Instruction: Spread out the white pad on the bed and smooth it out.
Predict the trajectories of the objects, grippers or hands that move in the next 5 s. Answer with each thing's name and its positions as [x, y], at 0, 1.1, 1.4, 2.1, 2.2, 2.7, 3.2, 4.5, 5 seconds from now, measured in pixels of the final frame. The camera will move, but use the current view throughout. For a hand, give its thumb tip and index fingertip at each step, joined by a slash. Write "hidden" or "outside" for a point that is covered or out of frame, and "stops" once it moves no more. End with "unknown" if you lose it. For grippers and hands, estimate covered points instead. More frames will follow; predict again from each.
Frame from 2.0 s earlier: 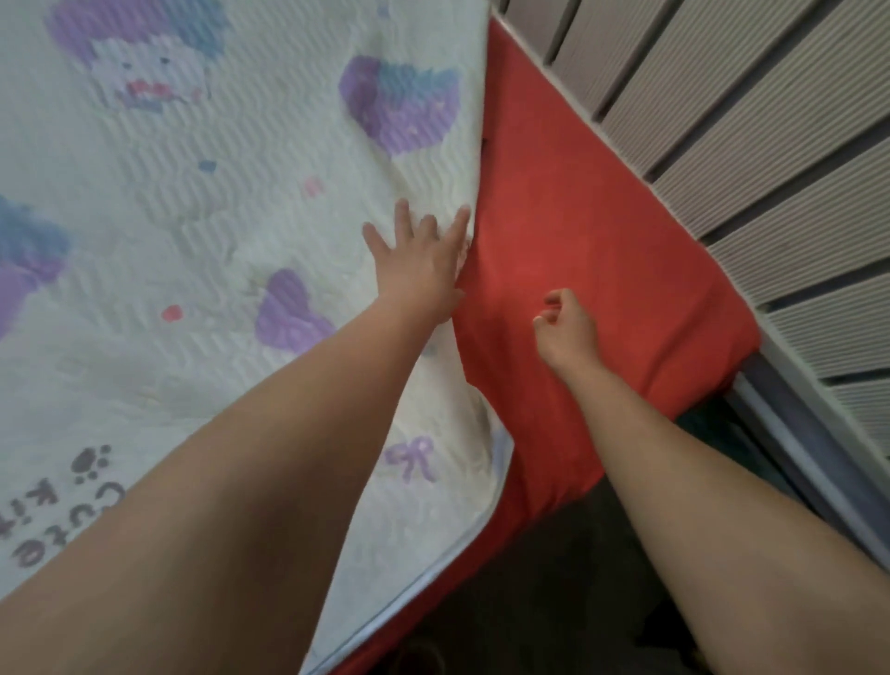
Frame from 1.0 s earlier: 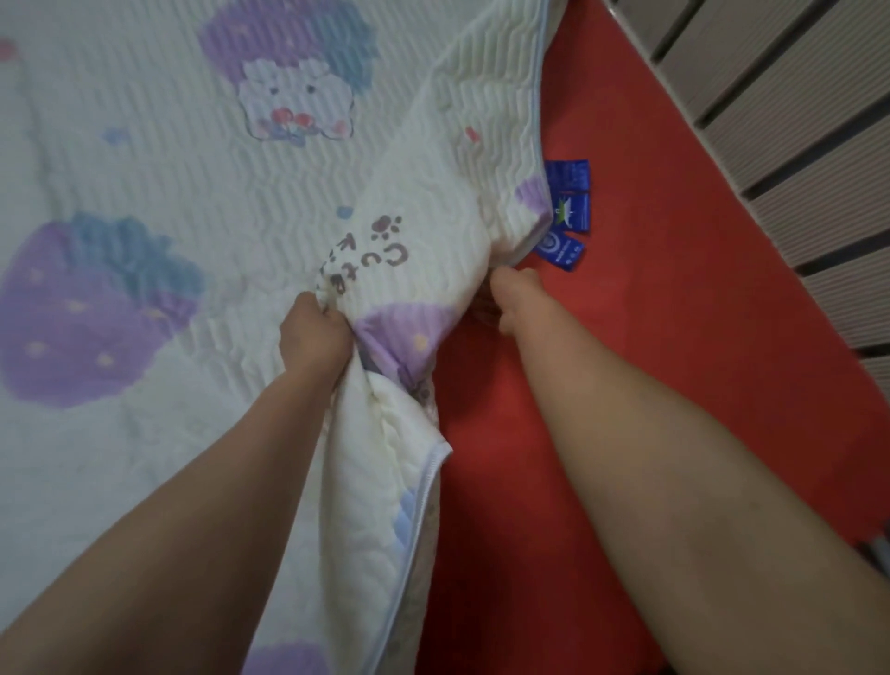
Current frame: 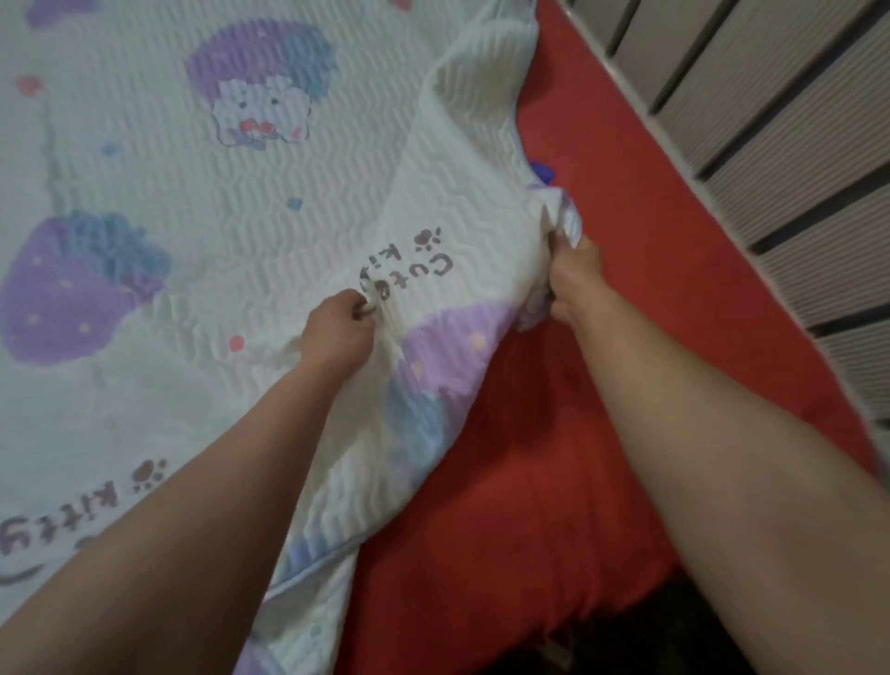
white quilted pad with purple strawberry print: [250, 264] [520, 296] [546, 305] [540, 331] [533, 328] [239, 249] stops
left hand: [359, 317]/[363, 325] [623, 414]/[614, 373] [662, 424]/[649, 385] [710, 535]/[720, 439] [697, 535]/[718, 445] [645, 515]/[616, 439] outside/[441, 618] outside outside
right hand: [553, 221]/[544, 233] [779, 428]/[798, 436] [851, 407]/[845, 399] [868, 432]/[866, 418] [860, 439]/[861, 423] [745, 425]/[733, 388] [571, 618]/[537, 569] [307, 669]/[322, 669] outside

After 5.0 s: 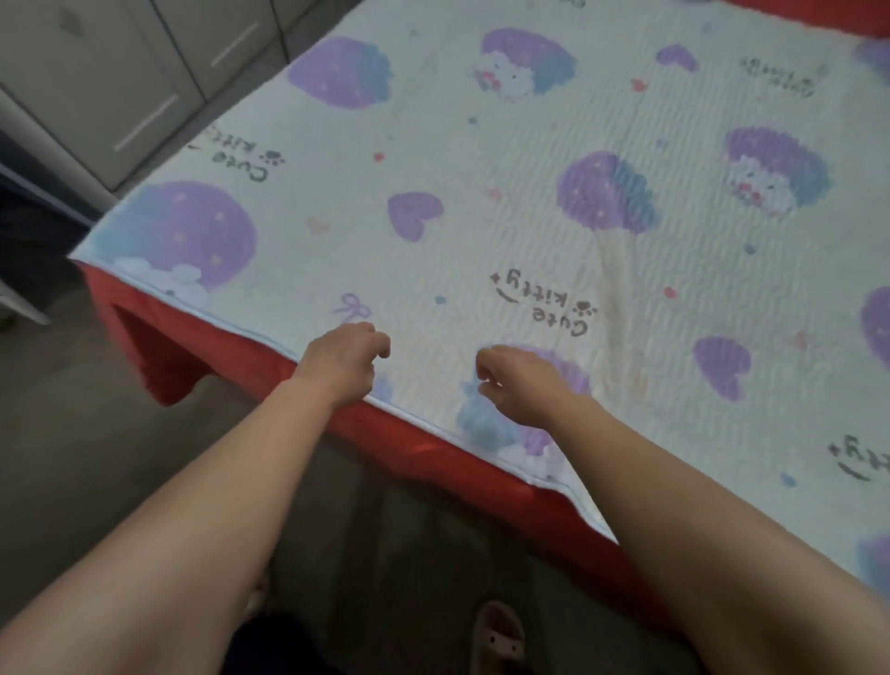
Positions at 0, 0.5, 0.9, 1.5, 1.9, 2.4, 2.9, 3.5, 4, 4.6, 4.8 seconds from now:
white quilted pad with purple strawberry print: [570, 223] [570, 223] [299, 171] [277, 164] [652, 197] stops
left hand: [364, 358]/[387, 346] [137, 283]/[167, 273] [86, 243]/[101, 242] [61, 247]/[86, 241] [27, 202]/[65, 200] outside outside outside outside outside outside
right hand: [480, 379]/[484, 371] [240, 322]/[249, 303] [195, 303]/[194, 295] [152, 302]/[162, 295] [139, 229]/[141, 227] outside outside outside outside outside outside

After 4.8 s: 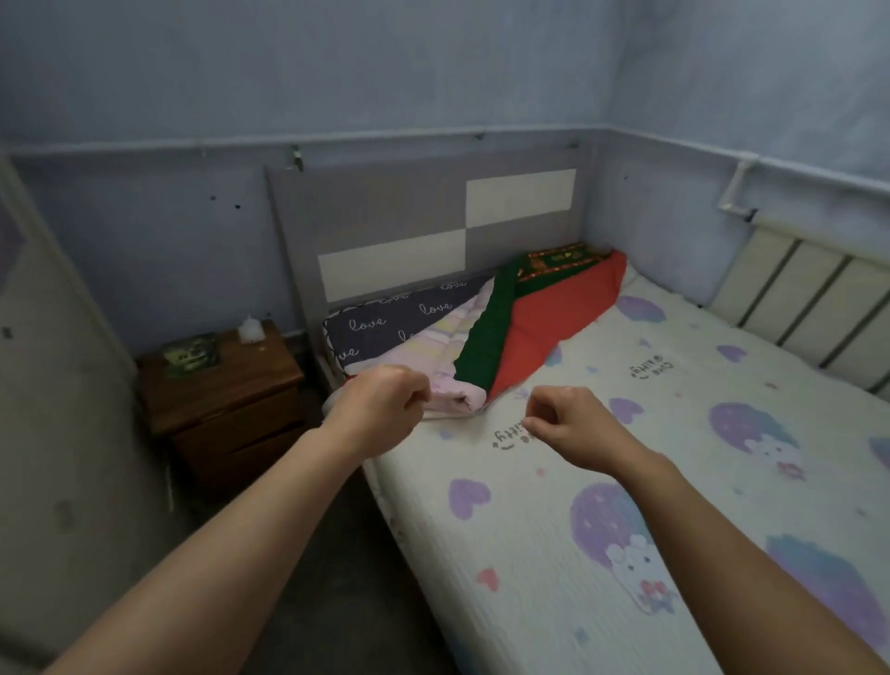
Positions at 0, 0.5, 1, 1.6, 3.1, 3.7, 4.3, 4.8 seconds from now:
green quilt with pink border: [480, 331] [480, 331] [480, 331] [458, 364] [411, 301] [387, 313] stops
left hand: [419, 394]/[428, 400] [411, 313]/[419, 316] [435, 334]/[440, 333] [441, 353]/[454, 339] [332, 303]/[337, 302] [291, 291]/[299, 297] [320, 301]/[302, 298] [314, 287]/[313, 285]
right hand: [529, 420]/[535, 427] [476, 336]/[477, 335] [479, 336]/[479, 337] [481, 366]/[491, 368] [365, 280]/[370, 277] [354, 288]/[354, 286] [368, 296]/[356, 283] [379, 296]/[372, 285]

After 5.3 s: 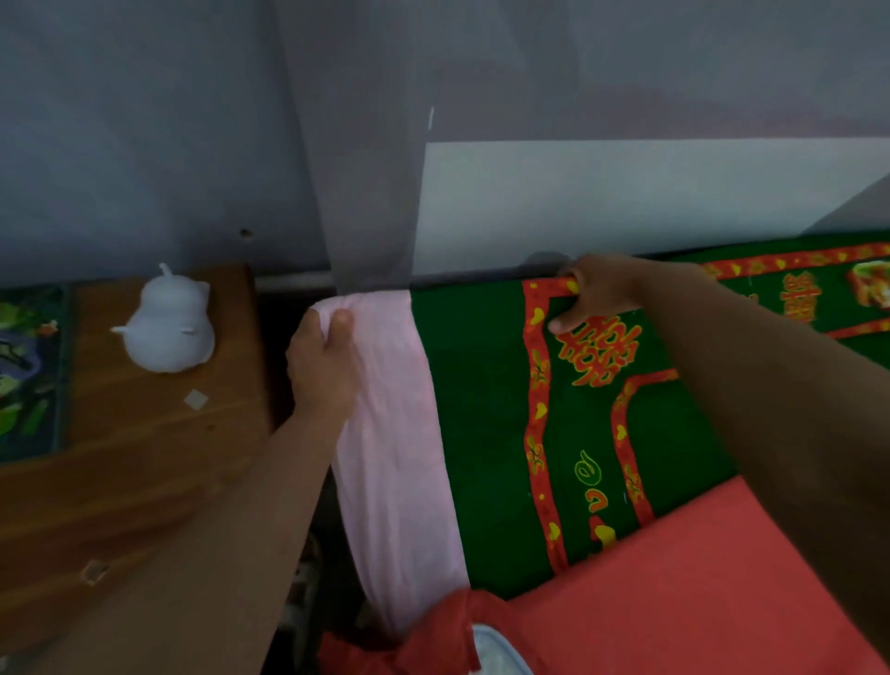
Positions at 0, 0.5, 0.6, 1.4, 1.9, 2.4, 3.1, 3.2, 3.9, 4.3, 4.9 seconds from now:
white quilted pad with purple strawberry print: [496, 654] [496, 654] [496, 654] [496, 654] [496, 654] [496, 654] [496, 654] [496, 654] [496, 654] [496, 654] outside
red bed sheet: [695, 592] [695, 592] [695, 592] [695, 592] [695, 592] [695, 592] [695, 592] [695, 592] [695, 592] [695, 592] [780, 621]
green quilt with pink border: [570, 404] [551, 403] [546, 400] [565, 395] stops
left hand: [338, 307]/[334, 309] [336, 314]/[323, 318] [338, 313]/[313, 317] [460, 347]/[459, 308] [449, 297]/[423, 299] [424, 302]/[419, 295] [422, 309]/[441, 271] [454, 325]/[469, 288] [496, 355]/[509, 304] [635, 597]/[635, 577] outside
right hand: [547, 336]/[555, 302] [511, 293]/[570, 256] [507, 290]/[568, 259] [513, 296]/[571, 278] [521, 295]/[572, 272] [546, 301]/[582, 265] [539, 303]/[573, 269] [538, 303]/[571, 270] [592, 327]/[596, 298] [750, 546]/[744, 523] outside

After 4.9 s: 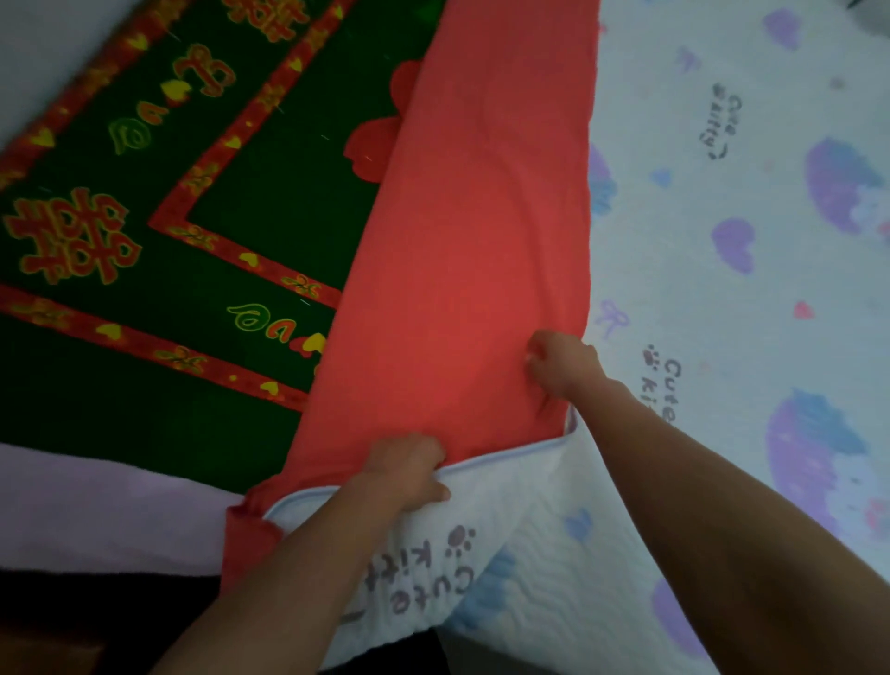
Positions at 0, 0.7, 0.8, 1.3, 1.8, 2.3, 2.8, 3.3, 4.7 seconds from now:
white quilted pad with purple strawberry print: [723, 320] [581, 317] [496, 307] [157, 317] [88, 349] [63, 402] outside [21, 448] [66, 404]
red bed sheet: [473, 264] [451, 125] [412, 31] outside outside outside outside outside [73, 142]
left hand: [449, 487]/[433, 463] [216, 436]/[192, 422] [124, 438]/[91, 421] outside outside outside outside outside outside
right hand: [531, 356]/[534, 350] [427, 340]/[412, 319] [362, 298]/[353, 280] outside outside outside outside outside outside

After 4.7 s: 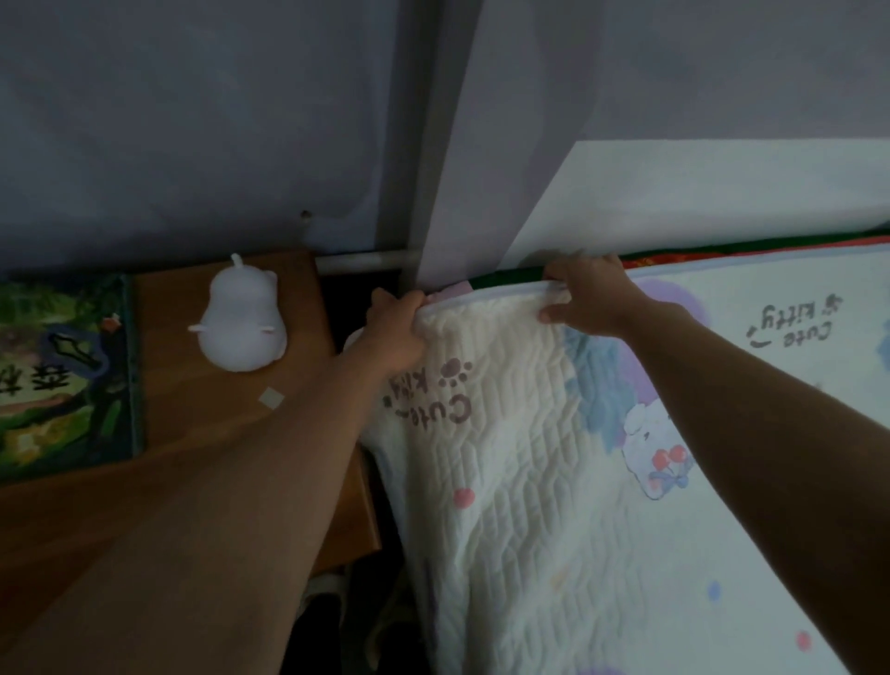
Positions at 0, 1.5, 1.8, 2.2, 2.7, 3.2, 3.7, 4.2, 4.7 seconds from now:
white quilted pad with purple strawberry print: [626, 459] [684, 459] stops
red bed sheet: [667, 260] [636, 248] stops
left hand: [420, 336]/[421, 314] [513, 361]/[510, 294] [542, 336]/[548, 282] [797, 378]/[806, 356] outside outside outside outside outside
right hand: [540, 309]/[546, 276] [573, 292]/[601, 264] [640, 297]/[663, 261] outside outside outside outside outside outside

